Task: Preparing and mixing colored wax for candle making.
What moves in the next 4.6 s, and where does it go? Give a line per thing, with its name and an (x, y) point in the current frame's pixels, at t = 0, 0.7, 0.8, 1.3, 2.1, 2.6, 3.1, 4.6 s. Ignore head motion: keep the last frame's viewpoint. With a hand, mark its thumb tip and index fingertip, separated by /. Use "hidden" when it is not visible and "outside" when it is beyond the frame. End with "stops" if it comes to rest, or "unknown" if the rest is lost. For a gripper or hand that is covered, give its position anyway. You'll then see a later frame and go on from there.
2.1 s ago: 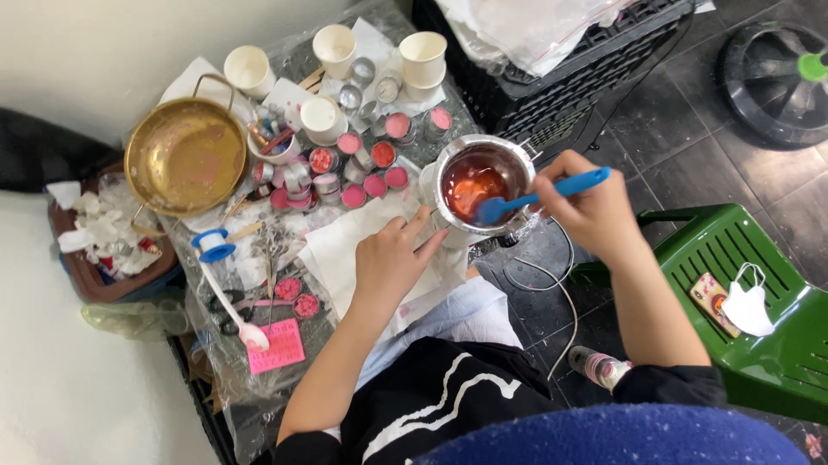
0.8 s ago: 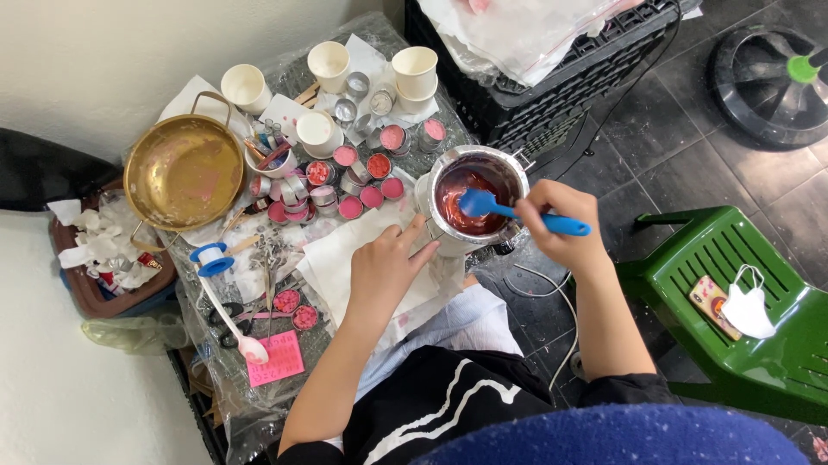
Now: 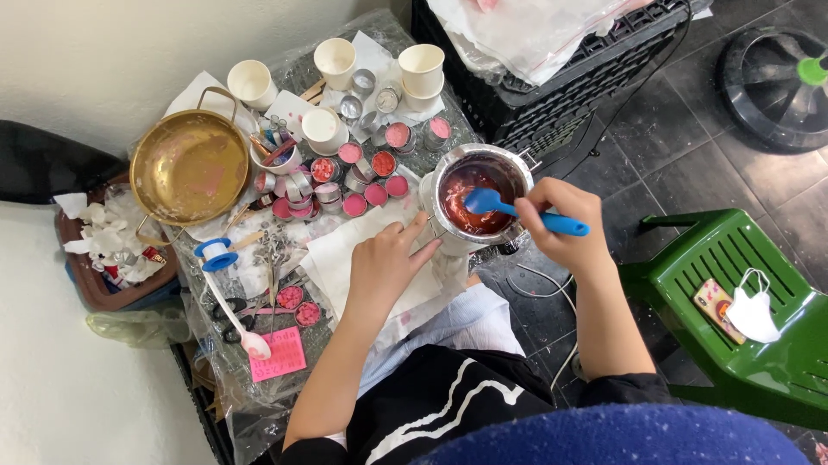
blue silicone spatula: (523, 213) (525, 223) (519, 209) (521, 215) (520, 213) (522, 221) (526, 218) (542, 220)
right hand: (518, 204)/(530, 210) (527, 202)/(528, 215) (516, 203)/(522, 206) (523, 198)/(525, 209) (522, 204)/(525, 210) (526, 199)/(527, 213) (530, 195)/(536, 209) (542, 195)/(542, 207)

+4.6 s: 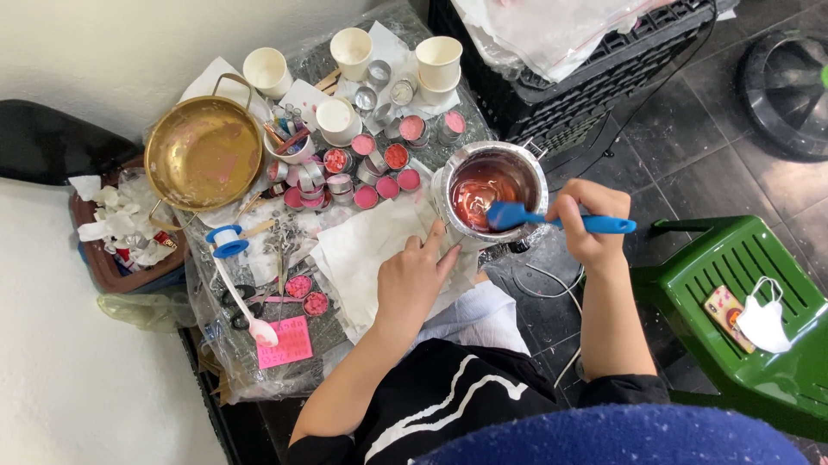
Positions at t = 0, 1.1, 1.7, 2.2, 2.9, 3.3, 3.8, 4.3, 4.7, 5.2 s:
blue silicone spatula: (556, 221) (556, 222) (540, 217) (584, 207) (529, 200) (555, 220) (543, 204) (546, 204) (532, 210) (533, 207)
right hand: (557, 195)/(557, 207) (554, 195)/(558, 207) (537, 205)/(546, 208) (587, 213)/(601, 212) (529, 214)/(540, 205) (564, 197)/(559, 227) (562, 180)/(548, 208) (560, 181)/(545, 210) (536, 192)/(529, 214) (548, 185)/(536, 206)

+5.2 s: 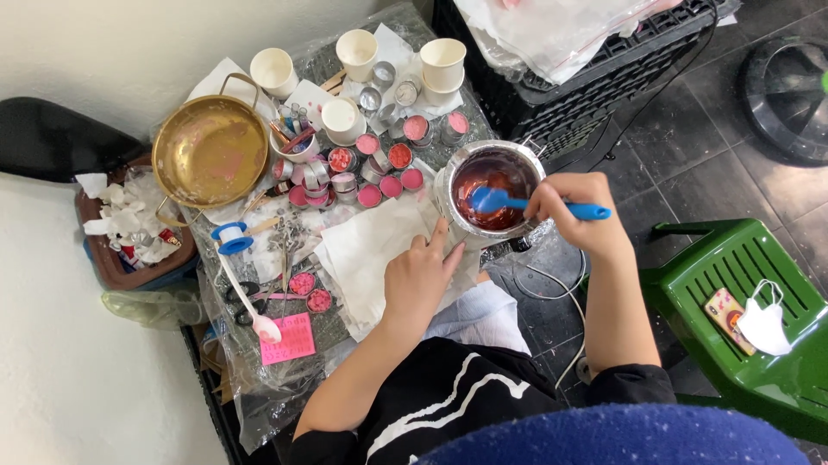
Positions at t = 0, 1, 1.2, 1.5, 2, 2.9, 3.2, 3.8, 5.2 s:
blue silicone spatula: (537, 205) (584, 209) (587, 210) (587, 221) (556, 206) (551, 216) (560, 217) (574, 201) (579, 218)
left hand: (461, 248)/(441, 220) (460, 247)/(440, 218) (459, 247)/(440, 218) (460, 247)/(440, 218) (460, 246)/(441, 218) (460, 248)/(442, 219) (460, 247)/(442, 218) (436, 212)/(432, 177) (420, 160)/(446, 124)
right hand: (552, 184)/(540, 205) (605, 213)/(618, 198) (607, 216)/(627, 196) (606, 217)/(602, 210) (556, 197)/(564, 192) (554, 202)/(556, 205) (561, 197)/(561, 199) (598, 192)/(603, 189) (650, 231)/(610, 223)

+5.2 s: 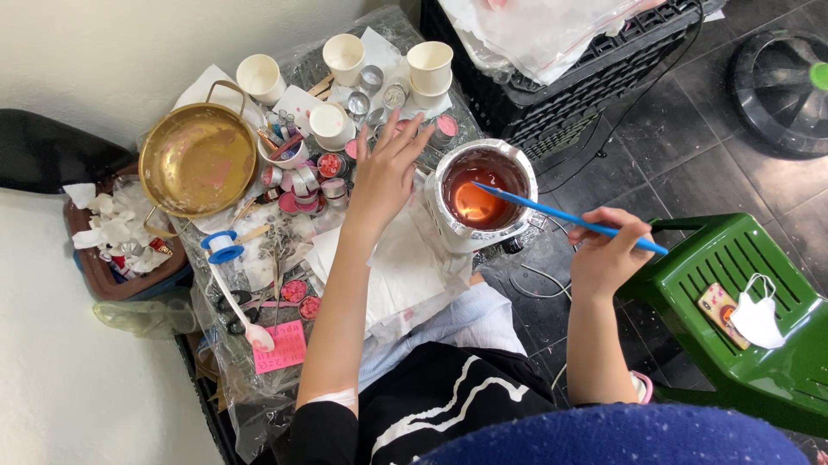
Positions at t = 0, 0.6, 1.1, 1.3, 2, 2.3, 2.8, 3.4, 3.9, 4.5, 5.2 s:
blue silicone spatula: (567, 217) (562, 228) (545, 226) (509, 238) (229, 204) (219, 201) stops
long white plastic spoon: (234, 306) (234, 306) (234, 306) (234, 306) (234, 306) (234, 306) (234, 306) (234, 306) (203, 298) (423, 234) (542, 183)
tealight tin with pink wax: (356, 151) (356, 151) (356, 151) (356, 151) (356, 151) (356, 151) (354, 150) (324, 252) (340, 261) (340, 261) (348, 262)
left hand: (409, 164)/(434, 127) (326, 273)/(316, 246) (297, 299)/(283, 279) (292, 298)/(278, 280) (280, 279)/(268, 259) (275, 275)/(268, 254) (296, 269)/(292, 248) (256, 305)/(245, 299) (216, 307)/(207, 305) (314, 274)/(303, 251) (356, 275)/(337, 254)
right hand: (637, 228)/(598, 221) (637, 248)/(591, 237) (609, 247)/(572, 228) (563, 286)/(540, 251) (245, 229)/(232, 203) (285, 213)/(264, 195) (358, 166)/(348, 140) (331, 260)/(320, 236) (348, 271)/(342, 240) (435, 220)/(425, 227) (571, 172)/(560, 177)

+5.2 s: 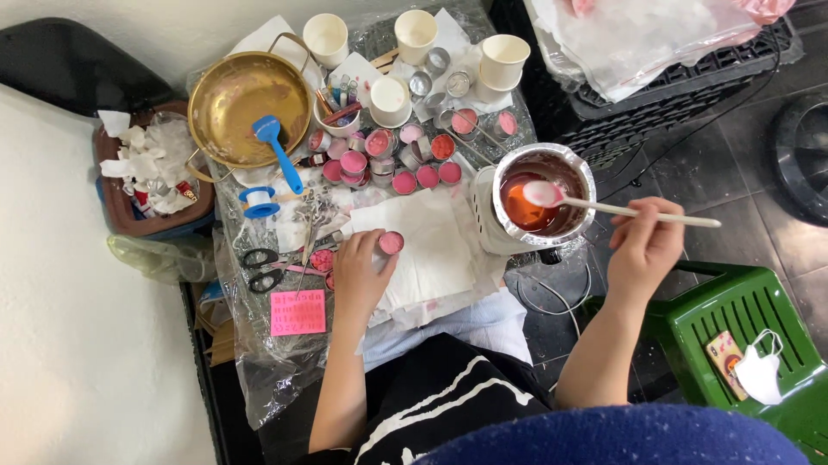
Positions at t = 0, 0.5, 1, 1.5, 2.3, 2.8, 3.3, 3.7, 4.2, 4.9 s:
long white plastic spoon: (618, 209) (595, 212) (612, 212) (614, 214) (584, 231) (569, 238) (562, 241) (570, 230) (634, 214) (604, 213)
tealight tin with pink wax: (389, 243) (393, 237) (401, 241) (411, 240) (476, 227) (467, 236) (457, 237) (455, 237) (436, 236) (421, 240)
left hand: (396, 257)/(382, 233) (402, 253)/(381, 221) (409, 256)/(386, 219) (419, 257)/(398, 223) (484, 246)/(456, 201) (473, 256)/(448, 211) (464, 258)/(435, 215) (461, 254)/(434, 214) (443, 254)/(414, 220) (427, 257)/(397, 223)
right hand: (655, 205)/(640, 207) (623, 205)/(619, 208) (651, 210)/(639, 212) (660, 213)/(645, 216) (629, 226)/(618, 228) (602, 232)/(594, 230) (591, 242)/(585, 237) (608, 223)/(597, 224) (673, 208)/(657, 217) (629, 201)/(622, 206)

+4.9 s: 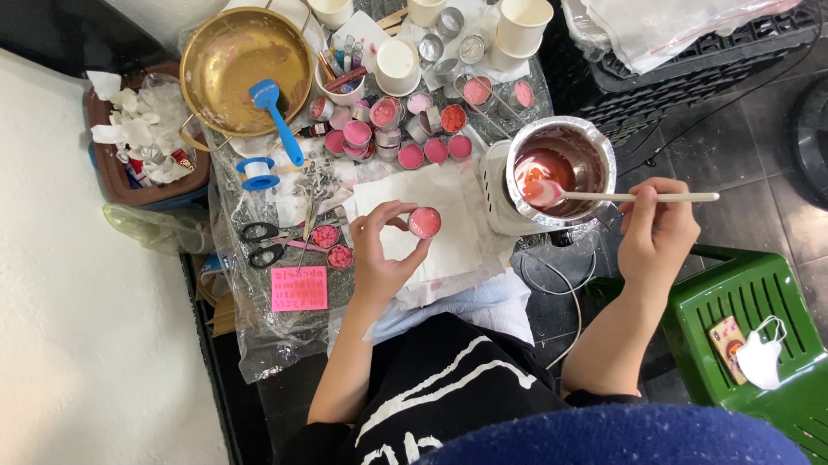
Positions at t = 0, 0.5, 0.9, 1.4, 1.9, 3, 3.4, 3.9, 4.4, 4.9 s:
long white plastic spoon: (618, 196) (621, 195) (638, 193) (633, 192) (612, 183) (602, 180) stops
tealight tin with pink wax: (424, 222) (435, 223) (432, 219) (430, 215) (413, 218) (409, 215) (408, 214) (408, 214) hidden hidden
metal tweezers: (309, 217) (309, 217) (309, 217) (309, 217) (309, 217) (309, 217) (309, 217) (321, 206) (350, 213) (407, 212)
left hand: (430, 240)/(399, 203) (443, 243)/(410, 198) (438, 236)/(406, 198) (438, 235)/(405, 196) (418, 233)/(399, 197) (310, 222)/(304, 218) (305, 221)/(299, 220) (306, 235)/(307, 223) (309, 228)/(303, 219) (371, 227)/(370, 220)
right hand: (647, 184)/(639, 190) (656, 184)/(645, 190) (686, 187)/(666, 194) (682, 184)/(663, 191) (650, 176)/(667, 170) (370, 202)/(367, 195) (335, 216)/(316, 197) (345, 199)/(340, 195) (359, 210)/(362, 200) (412, 211)/(419, 202)

